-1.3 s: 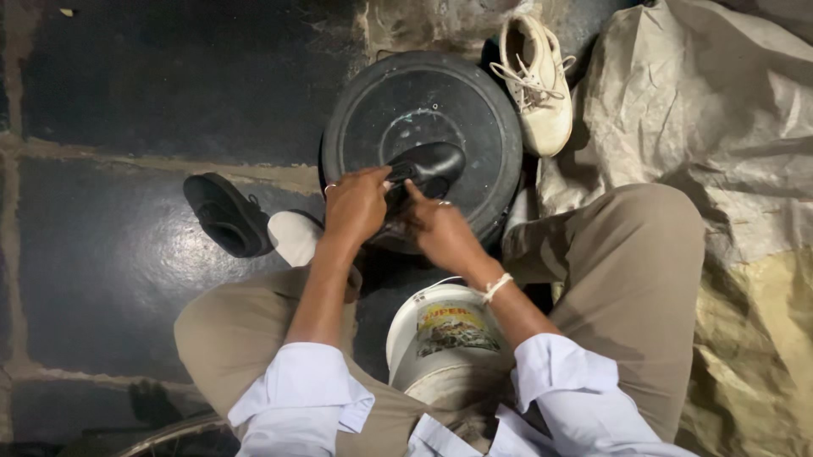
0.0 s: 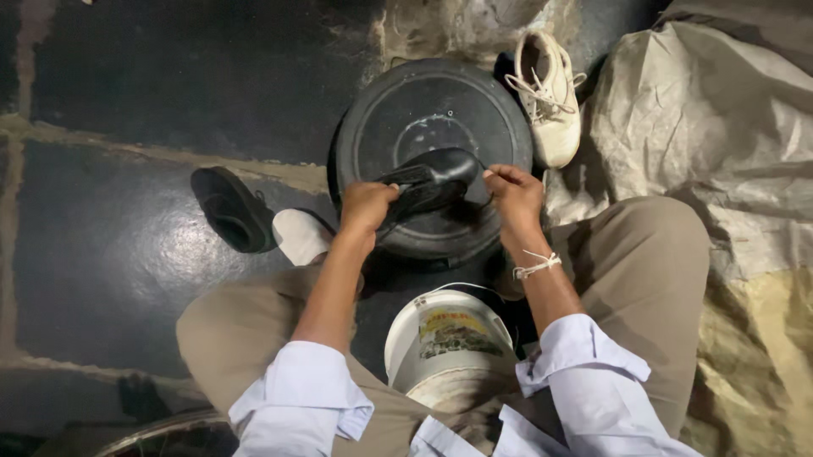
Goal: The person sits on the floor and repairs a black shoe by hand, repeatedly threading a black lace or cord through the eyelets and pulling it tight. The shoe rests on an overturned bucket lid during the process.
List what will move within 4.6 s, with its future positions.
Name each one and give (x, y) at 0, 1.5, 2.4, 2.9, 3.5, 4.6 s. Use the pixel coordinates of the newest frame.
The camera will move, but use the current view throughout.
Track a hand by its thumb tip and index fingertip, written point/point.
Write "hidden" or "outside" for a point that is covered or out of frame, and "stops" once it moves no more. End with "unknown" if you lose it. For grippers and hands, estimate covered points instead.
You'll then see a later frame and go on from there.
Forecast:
black leather shoe: (417, 184) (408, 183) (407, 180) (403, 178) (397, 182) (410, 177)
black shoelace: (473, 161) (436, 169) (426, 170) (418, 173) (408, 177) (444, 183)
left hand: (399, 185)/(398, 197) (404, 185)/(410, 186) (403, 187)/(412, 185) (405, 187)/(411, 189) (404, 189)/(411, 191) (407, 179)/(405, 180)
right hand: (486, 172)/(487, 169) (444, 168)/(442, 160) (434, 171)/(433, 162) (432, 170)/(423, 163) (427, 173)/(412, 167) (469, 168)/(469, 157)

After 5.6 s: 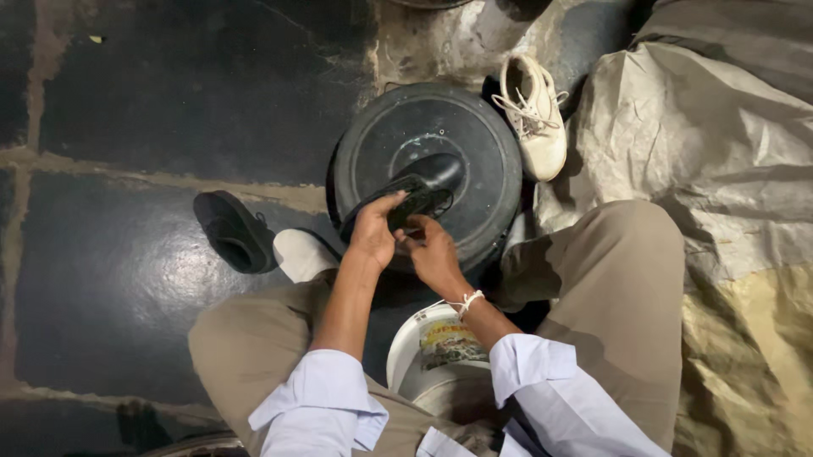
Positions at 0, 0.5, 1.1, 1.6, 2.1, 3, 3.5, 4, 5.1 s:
black shoelace: (426, 209) (397, 221) (383, 246) (385, 264) (386, 265) (408, 208) (408, 206) (407, 213) (473, 198)
left hand: (396, 194)/(401, 197) (381, 220)/(372, 233) (369, 223)/(357, 193) (402, 206)/(393, 210) (405, 200)/(407, 208) (402, 201)/(405, 196) stops
right hand: (400, 234)/(411, 218) (407, 220)/(415, 218) (389, 264)/(381, 247) (384, 297)/(384, 295) (388, 309)/(387, 307) (410, 216)/(415, 215) (418, 215)/(411, 217) (415, 227)/(410, 229) (510, 199)/(504, 193)

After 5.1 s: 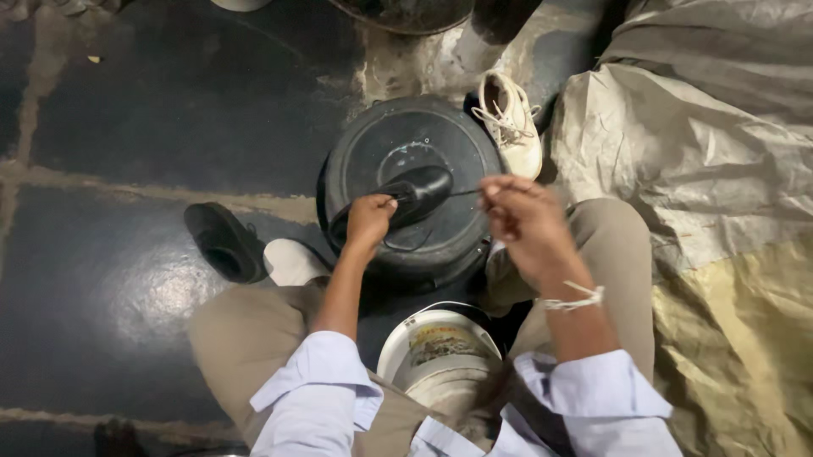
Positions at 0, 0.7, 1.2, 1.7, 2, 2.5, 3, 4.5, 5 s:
black shoelace: (460, 193) (461, 174) (421, 187) (406, 192) (404, 198) (403, 199) (403, 197) (406, 197) (395, 205)
left hand: (395, 202)/(394, 201) (387, 200)/(379, 210) (385, 209)/(377, 192) (388, 216)/(381, 195) (389, 216)/(383, 193) (390, 216)/(384, 194) (392, 216)/(386, 192) (388, 207)/(384, 195) (385, 216)/(368, 190)
right hand: (493, 193)/(487, 188) (479, 149)/(480, 141) (431, 171)/(432, 168) (418, 192)/(415, 186) (414, 198)/(412, 192) (413, 201)/(411, 195) (415, 198)/(411, 189) (423, 193)/(415, 171) (421, 211)/(400, 191)

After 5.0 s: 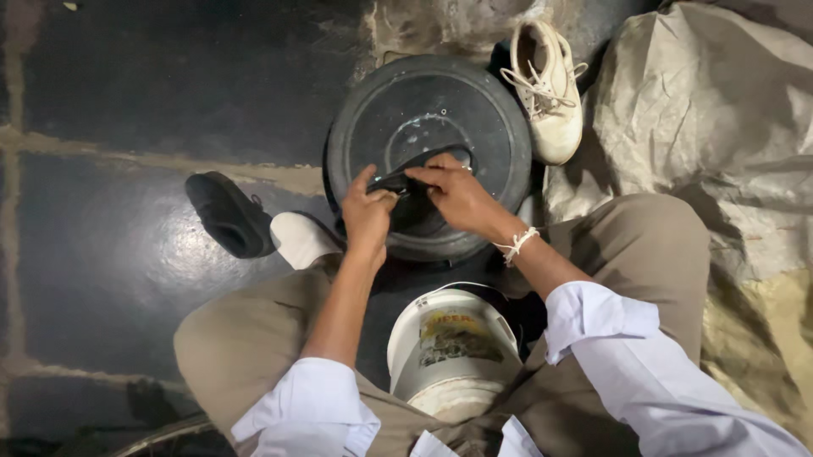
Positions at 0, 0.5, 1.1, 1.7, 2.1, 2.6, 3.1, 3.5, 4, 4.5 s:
black shoelace: (404, 187) (414, 188) (409, 200) (389, 233) (378, 229) (387, 235) (391, 232) (389, 238) (390, 244) (382, 246)
left hand: (393, 200)/(374, 168) (401, 188)/(369, 165) (401, 187)/(358, 162) (371, 244)/(354, 178) (353, 211)/(355, 166) (402, 201)/(395, 189) (415, 187)/(407, 188) (414, 191)/(402, 202) (394, 197)/(403, 195) (391, 188)/(401, 200)
right hand: (434, 194)/(409, 172) (433, 207)/(432, 174) (419, 238)/(420, 188) (397, 248)/(399, 208) (394, 267)/(381, 234) (373, 292)/(361, 277) (360, 303)/(350, 296) (351, 315)/(342, 307) (373, 309)/(351, 287) (353, 332)/(332, 304)

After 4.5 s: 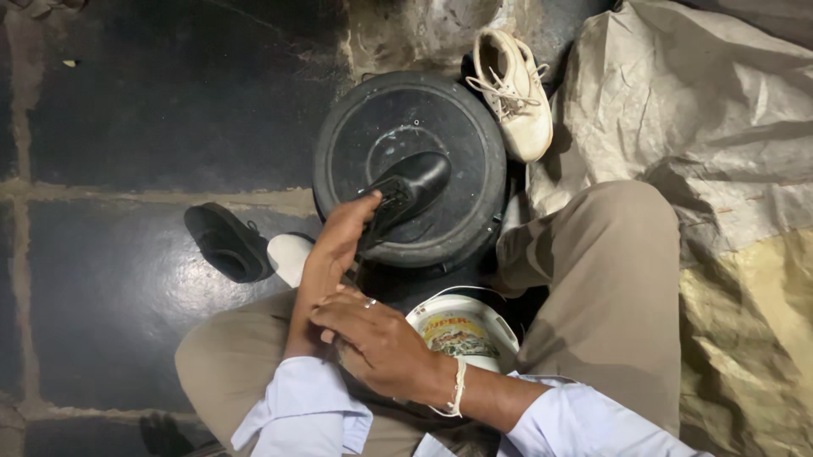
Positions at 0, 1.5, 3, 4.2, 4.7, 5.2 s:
black leather shoe: (394, 194) (395, 189) (392, 185) (417, 258) (419, 254) (409, 226)
black shoelace: (360, 254) (373, 212) (454, 143) (447, 201) (431, 214) (427, 196)
left hand: (373, 198)/(385, 208) (355, 211)/(355, 196) (394, 205)/(380, 195) (394, 243)/(403, 228) (395, 245)/(406, 226) (373, 229)/(388, 219)
right hand: (339, 341)/(314, 315) (375, 233)/(387, 219) (493, 129)/(488, 111) (487, 166)/(485, 167) (452, 208)/(445, 188) (434, 212)/(426, 201)

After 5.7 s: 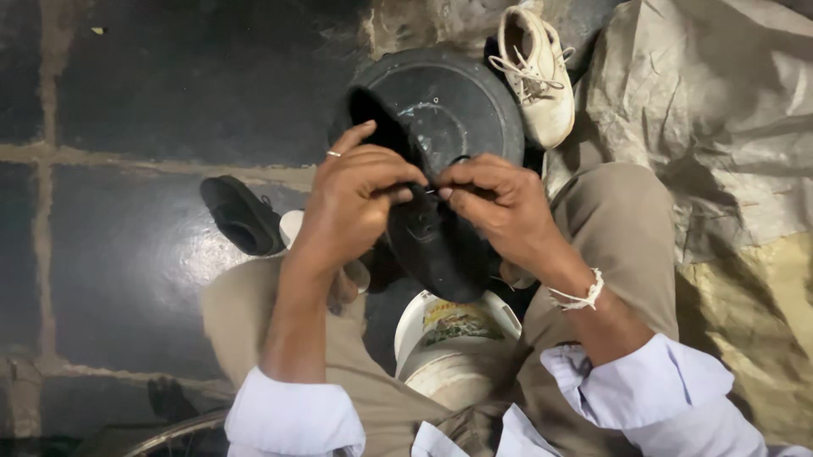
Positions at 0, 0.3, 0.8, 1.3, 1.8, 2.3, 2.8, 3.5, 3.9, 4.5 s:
black leather shoe: (419, 207) (433, 221) (444, 227) (452, 223) (451, 206) (436, 181) (401, 149) (420, 137) (417, 154) (419, 162)
black shoelace: (433, 189) (441, 192) (455, 186) (459, 183) (449, 168) (442, 161) (425, 197) (431, 153) (423, 178) (429, 193)
left hand: (407, 191)/(417, 179) (424, 183)/(433, 171) (432, 172)/(440, 153) (440, 179)/(431, 156) (436, 178)/(435, 147) (430, 166)/(422, 143) (396, 149)/(383, 137) (419, 155)/(409, 144) (411, 179)/(406, 171) (413, 184)/(416, 187)
right hand: (449, 196)/(441, 184) (452, 195)/(447, 185) (465, 180)/(454, 171) (461, 190)/(453, 171) (473, 192)/(453, 145) (451, 185)/(451, 168) (502, 208)/(509, 201) (442, 156)/(441, 166) (422, 189)/(423, 193) (433, 201)/(438, 195)

